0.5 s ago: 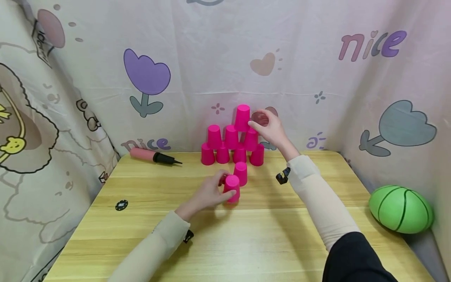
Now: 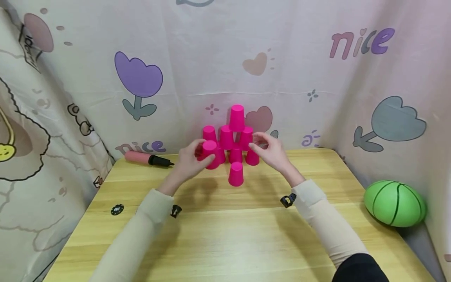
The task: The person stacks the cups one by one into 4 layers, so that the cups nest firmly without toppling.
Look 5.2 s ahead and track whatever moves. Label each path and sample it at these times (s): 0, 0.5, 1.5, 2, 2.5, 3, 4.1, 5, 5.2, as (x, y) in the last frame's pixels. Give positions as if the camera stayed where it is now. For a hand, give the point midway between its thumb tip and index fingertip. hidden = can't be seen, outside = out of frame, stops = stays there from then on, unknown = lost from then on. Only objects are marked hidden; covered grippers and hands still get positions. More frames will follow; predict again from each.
pink plastic cup: (210, 154) (211, 128) (218, 118) stops
pink plastic cup: (236, 174) (236, 174) (235, 175) (234, 175) (234, 175) (233, 172) (232, 100) (227, 96) (226, 95)
left hand: (207, 150) (207, 122) (213, 113) (211, 111) (197, 120) (192, 145) stops
right hand: (247, 140) (235, 164) (231, 170) (231, 170) (230, 170) (228, 167) (227, 91) (222, 85) (222, 84)

